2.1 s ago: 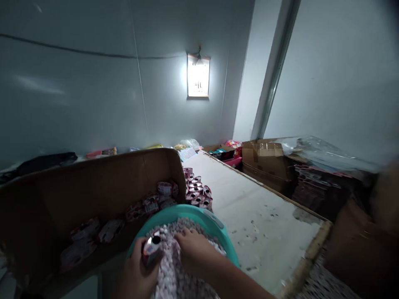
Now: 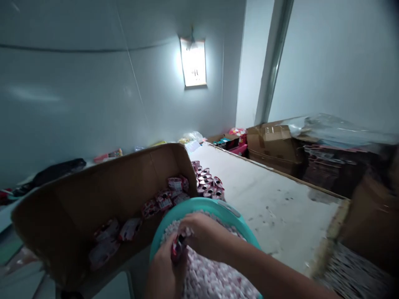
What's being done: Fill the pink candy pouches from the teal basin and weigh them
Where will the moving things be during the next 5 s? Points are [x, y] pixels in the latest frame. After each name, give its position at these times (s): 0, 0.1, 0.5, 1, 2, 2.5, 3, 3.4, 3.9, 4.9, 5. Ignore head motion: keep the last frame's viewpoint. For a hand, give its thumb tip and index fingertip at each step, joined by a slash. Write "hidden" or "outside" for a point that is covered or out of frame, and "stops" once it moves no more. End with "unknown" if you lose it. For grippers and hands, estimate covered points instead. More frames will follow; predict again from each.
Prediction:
pink candy pouch: [180, 247] [180, 247] [177, 239] [177, 247] [177, 241] [177, 239] [175, 238] [174, 242] [175, 242] [177, 238] [177, 238]
right hand: [192, 238]/[181, 236] [192, 238]/[180, 236] [198, 249]/[192, 236] [221, 287]/[198, 245] [185, 237]/[181, 237] [185, 225]/[184, 227] [185, 222]/[181, 226] [181, 234]/[179, 235] [180, 233]/[179, 228] [191, 213]/[186, 217] [191, 216]/[186, 221]

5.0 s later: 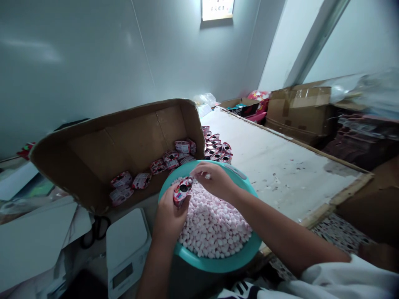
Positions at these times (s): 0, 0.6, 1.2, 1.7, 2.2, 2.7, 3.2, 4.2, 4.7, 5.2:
pink candy pouch: [182, 191] [182, 194] [178, 192] [182, 192] [182, 193] [183, 193] [184, 193] hidden hidden [107, 214]
right hand: [197, 174]/[191, 178] [192, 190]/[182, 196] unknown

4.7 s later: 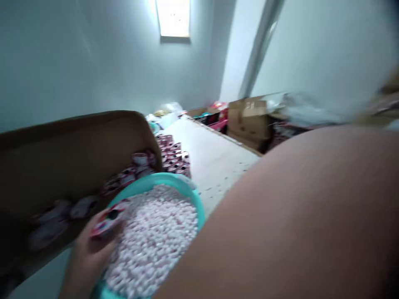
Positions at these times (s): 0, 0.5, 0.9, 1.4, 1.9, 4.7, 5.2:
pink candy pouch: hidden [75, 221] [85, 238] [88, 242] [86, 244] [66, 227] [148, 209]

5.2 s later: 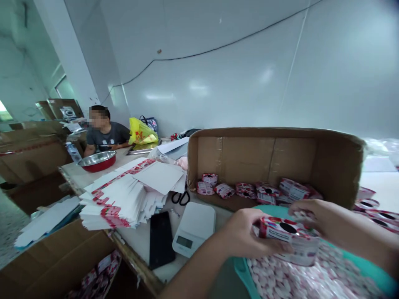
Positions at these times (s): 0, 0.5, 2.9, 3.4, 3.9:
pink candy pouch: [289, 239] [279, 236] [270, 233] [266, 218] [205, 207]
left hand: [298, 258]/[280, 236] [288, 247]/[276, 236] [294, 252]/[275, 241] [271, 231]/[261, 215] [206, 214]/[205, 205]
right hand: [295, 219]/[291, 223] [293, 218]/[287, 211] unknown

